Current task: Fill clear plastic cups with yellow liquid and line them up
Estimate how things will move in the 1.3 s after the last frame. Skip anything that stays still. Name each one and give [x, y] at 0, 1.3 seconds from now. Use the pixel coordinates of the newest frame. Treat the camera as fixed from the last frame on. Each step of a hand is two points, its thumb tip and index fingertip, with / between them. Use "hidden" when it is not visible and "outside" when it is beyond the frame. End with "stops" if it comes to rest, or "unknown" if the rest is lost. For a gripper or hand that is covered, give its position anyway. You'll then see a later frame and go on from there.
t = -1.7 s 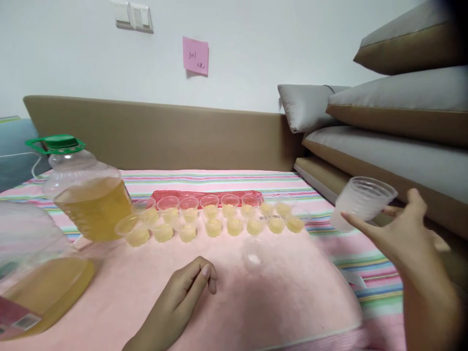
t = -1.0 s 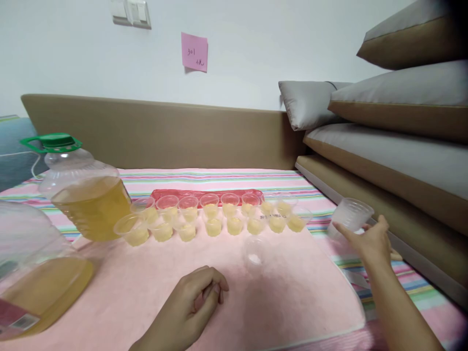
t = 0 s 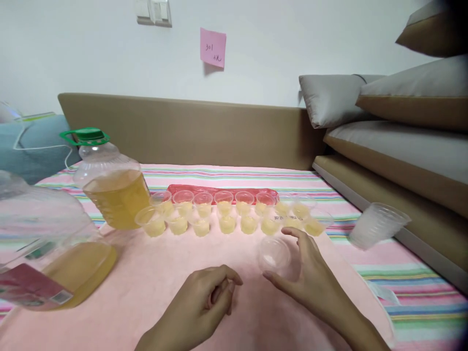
clear plastic cup: [273, 257] [235, 263]
left hand: [233, 283]/[243, 292] [203, 269]/[201, 285]
right hand: [269, 263]/[284, 231] [235, 276]/[250, 233]

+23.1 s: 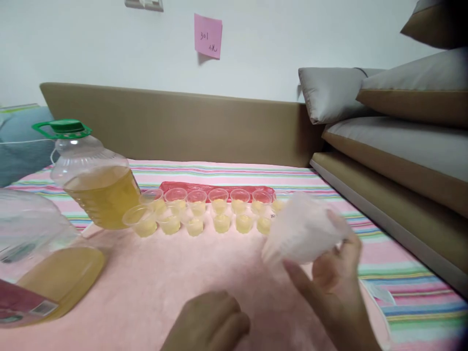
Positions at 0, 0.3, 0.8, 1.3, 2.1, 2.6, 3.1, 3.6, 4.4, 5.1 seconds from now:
stack of clear plastic cups: [301, 232] [244, 256] [234, 270] [234, 275] [239, 274] [244, 277] [257, 274] [267, 285] [270, 285] [264, 286]
clear plastic cup: hidden hidden hidden hidden hidden hidden hidden [293, 244] [283, 254] [277, 254]
right hand: [289, 252]/[329, 213] [240, 285]/[264, 240] [228, 303]/[256, 244] [241, 291]/[262, 232] [242, 288]/[261, 232] [248, 291]/[266, 239] [266, 282]/[284, 235] [302, 246]/[323, 219] [286, 257]/[295, 230] [281, 259]/[290, 229]

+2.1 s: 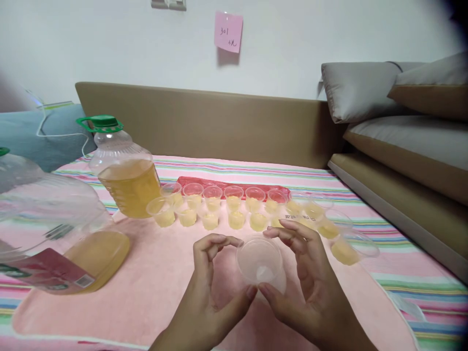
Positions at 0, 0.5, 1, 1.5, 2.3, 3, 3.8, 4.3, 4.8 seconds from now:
stack of clear plastic cups: [261, 266] [265, 270] [279, 268] [285, 280] [288, 281] [282, 281] [259, 268] [265, 273] [418, 221]
clear plastic cup: hidden hidden hidden [314, 243] [300, 253] [295, 252] hidden hidden [298, 258]
left hand: [251, 281]/[226, 244] [264, 293]/[236, 246] [282, 294]/[250, 248] [283, 329]/[247, 254] [291, 320]/[256, 260] [286, 316]/[251, 261] [259, 305]/[231, 248] [257, 322]/[229, 244] [236, 287]/[232, 247]
right hand: [263, 279]/[284, 227] [269, 283]/[287, 235] [290, 276]/[309, 232] [324, 245]/[348, 220] [304, 256]/[314, 230] [299, 258]/[309, 228] [267, 310]/[281, 249] [269, 314]/[279, 252] [438, 257]/[423, 206]

